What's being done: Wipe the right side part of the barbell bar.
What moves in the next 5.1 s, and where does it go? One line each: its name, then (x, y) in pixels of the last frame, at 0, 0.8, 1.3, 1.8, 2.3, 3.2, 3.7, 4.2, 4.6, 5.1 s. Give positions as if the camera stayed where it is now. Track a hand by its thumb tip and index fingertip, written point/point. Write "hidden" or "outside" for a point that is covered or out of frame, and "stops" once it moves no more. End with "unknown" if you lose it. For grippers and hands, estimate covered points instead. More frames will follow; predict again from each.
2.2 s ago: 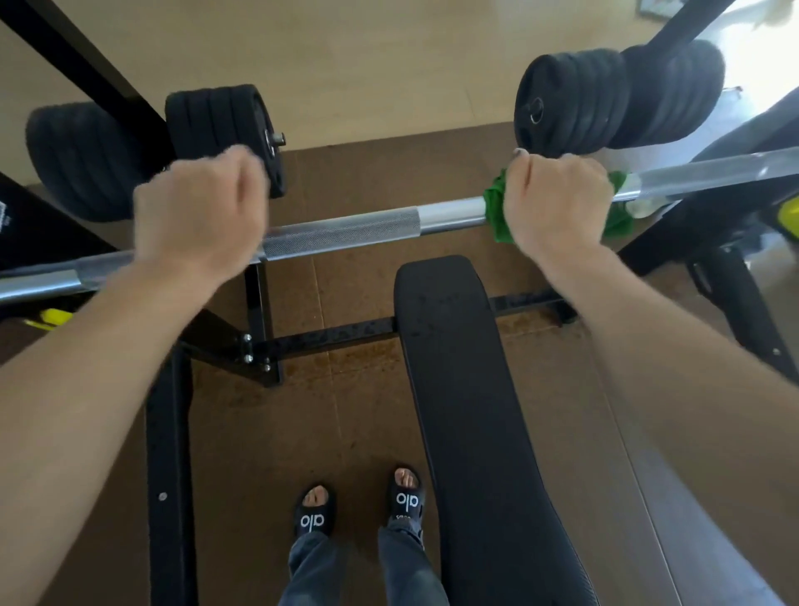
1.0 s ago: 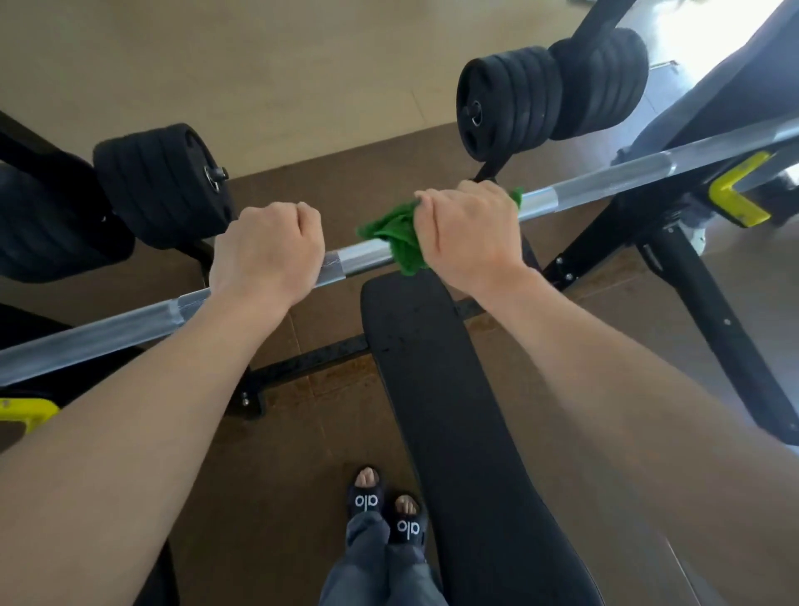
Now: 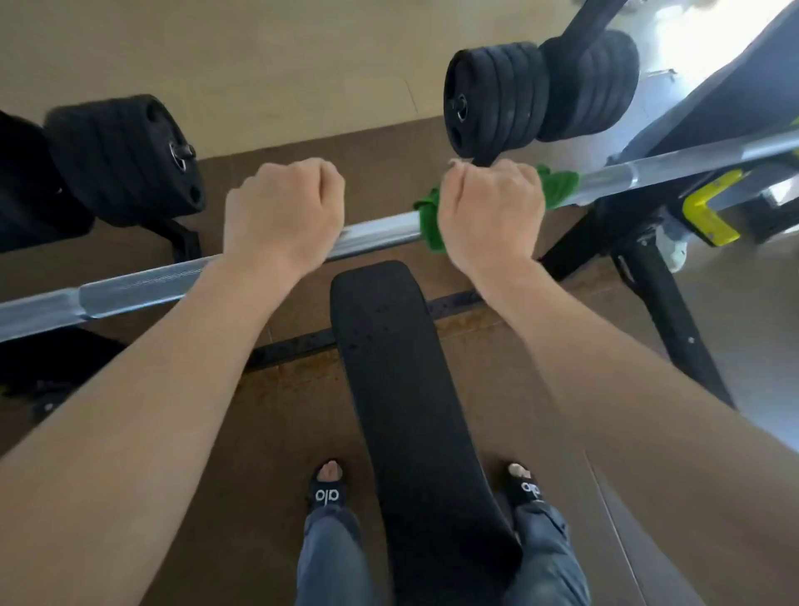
green cloth: (491, 204) (596, 183) (585, 190) (316, 236) (541, 199) (608, 180) (545, 230) (583, 183) (526, 191) (665, 166)
left hand: (326, 160)/(320, 211) (419, 140)/(411, 195) (404, 144)/(400, 192) (149, 95)/(199, 114) (444, 158)/(408, 190) (424, 156)/(404, 222) (425, 156)/(408, 219) (425, 160)/(408, 221) (423, 159)/(406, 221) (418, 159)/(407, 221)
right hand: (466, 154)/(464, 203) (565, 138)/(565, 186) (602, 131)/(605, 179) (228, 239)/(241, 253) (555, 142)/(557, 185) (615, 132)/(611, 178) (533, 167)/(545, 186) (522, 157)/(515, 195) (500, 160)/(505, 202) (694, 115)/(673, 156)

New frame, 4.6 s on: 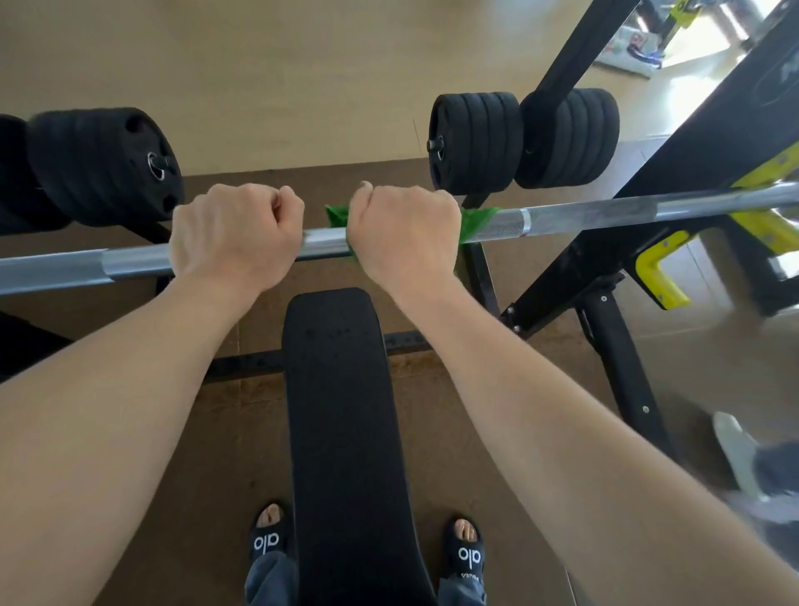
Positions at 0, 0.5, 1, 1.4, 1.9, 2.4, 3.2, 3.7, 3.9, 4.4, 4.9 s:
green cloth: (409, 225) (567, 214) (419, 232) (613, 214) (557, 218) (604, 207) (590, 215) (601, 208) (619, 204) (580, 218) (616, 204)
left hand: (286, 180)/(270, 241) (282, 180)/(269, 241) (289, 184)/(272, 234) (488, 175)/(462, 215) (484, 174)/(460, 221) (480, 183)/(465, 225) (472, 182)/(454, 220) (480, 183)/(460, 224) (477, 183)/(458, 223) (475, 184)/(461, 225) (477, 183)/(455, 225)
right hand: (380, 190)/(388, 233) (590, 164)/(577, 205) (418, 189)/(429, 231) (639, 164)/(626, 201) (576, 174)/(570, 210) (584, 171)/(566, 209) (610, 170)/(603, 208) (597, 169)/(584, 208) (659, 161)/(648, 199) (572, 184)/(568, 206) (598, 192)/(574, 197)

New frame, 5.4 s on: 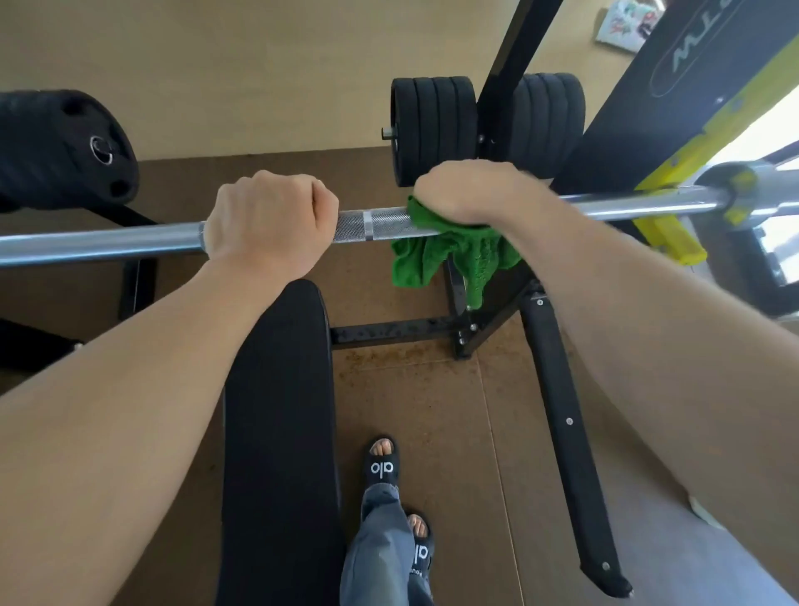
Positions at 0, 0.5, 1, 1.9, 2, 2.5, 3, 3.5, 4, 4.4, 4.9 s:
green cloth: (456, 247) (484, 179) (446, 248) (571, 192) (584, 195) (592, 190) (542, 200) (538, 195) (473, 205) (473, 197) (579, 208)
right hand: (432, 182)/(446, 203) (434, 221)/(437, 203) (419, 181)/(437, 204) (612, 164)/(598, 199) (624, 153)/(609, 190) (619, 151)/(602, 195) (571, 153)/(562, 196) (545, 157)/(547, 199) (496, 165)/(501, 204) (441, 169)/(440, 207) (613, 168)/(608, 199)

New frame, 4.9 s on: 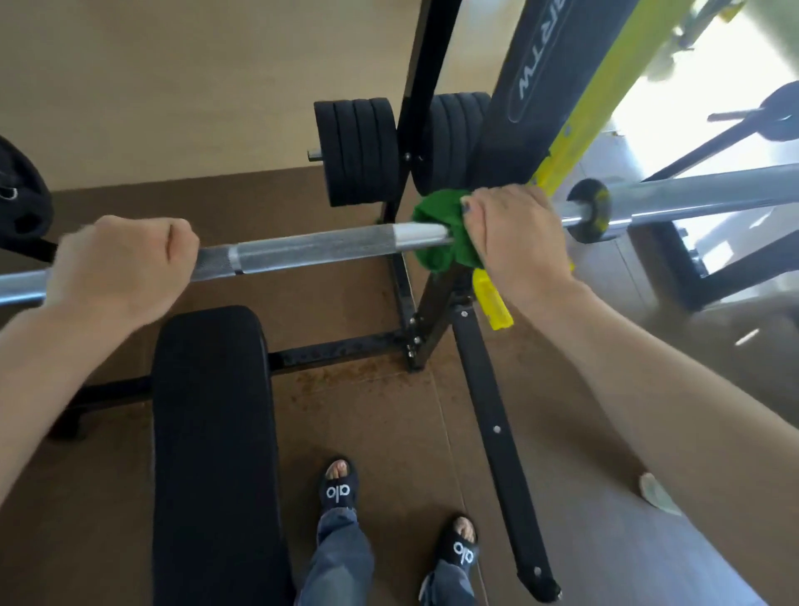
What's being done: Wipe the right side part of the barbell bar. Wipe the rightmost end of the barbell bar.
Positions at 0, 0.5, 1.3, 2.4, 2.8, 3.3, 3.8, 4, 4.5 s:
green cloth: (456, 229) (476, 226) (519, 203) (623, 190) (730, 178) (661, 191) (760, 176) (656, 180) outside
left hand: (180, 227)/(163, 263) (439, 168)/(422, 196) (525, 246)/(524, 236) (618, 187)/(607, 168) (645, 171)/(605, 166) (651, 159)/(621, 177) (655, 163)/(609, 185) (642, 166)/(614, 181) (647, 166)/(608, 181)
right hand: (476, 190)/(482, 218) (482, 191)/(488, 209) (542, 241)/(543, 236) (653, 167)/(618, 171) (768, 155)/(740, 170) (696, 173)/(664, 177) outside/(774, 171) (674, 178)/(649, 182) outside

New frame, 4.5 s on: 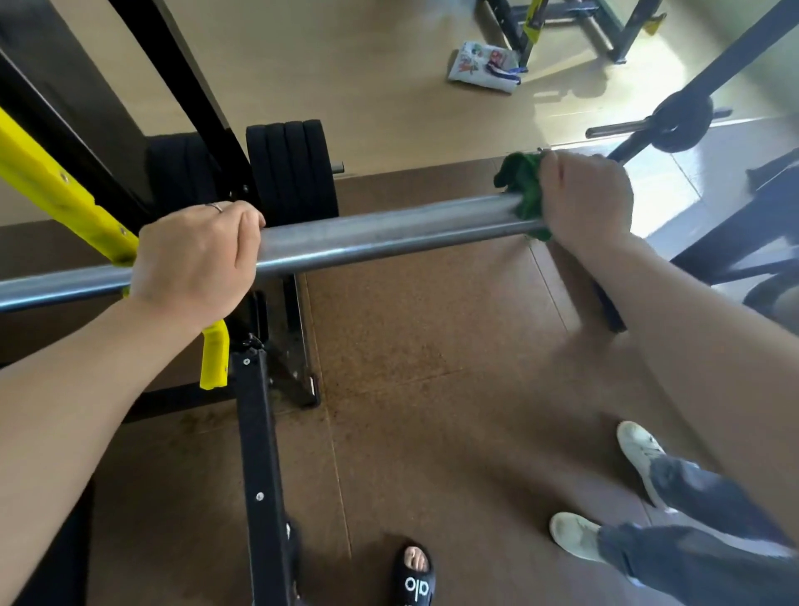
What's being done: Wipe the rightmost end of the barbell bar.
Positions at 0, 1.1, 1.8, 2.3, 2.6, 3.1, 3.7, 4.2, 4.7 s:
green cloth: (534, 191) (302, 212) (298, 255) (295, 283) (453, 250) (342, 261) (308, 284) (451, 245) (396, 205)
left hand: (246, 209)/(251, 224) (246, 208)/(248, 196) (249, 204)/(256, 208) (246, 205)/(253, 216) (246, 204)/(254, 214) (247, 207)/(254, 215) (248, 208)/(254, 207) stops
right hand: (549, 164)/(558, 188) (295, 228)/(304, 222) unknown

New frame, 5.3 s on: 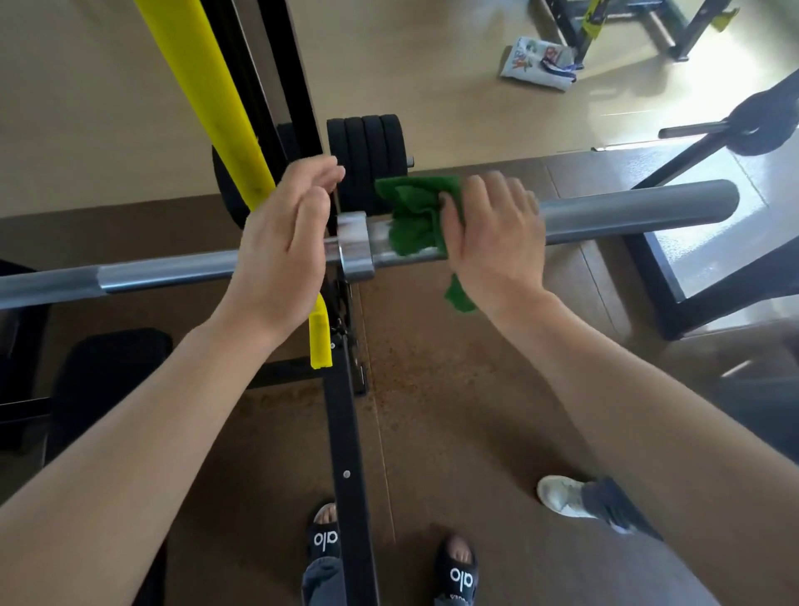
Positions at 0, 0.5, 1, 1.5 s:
green cloth: (427, 225) (344, 196) (372, 268) (341, 318)
left hand: (310, 187)/(334, 159) (311, 237)/(335, 151) (334, 227)/(335, 215) (309, 308)/(310, 308)
right hand: (448, 193)/(461, 210) (374, 162)/(367, 197) (379, 198)/(376, 237) (355, 309)/(356, 337)

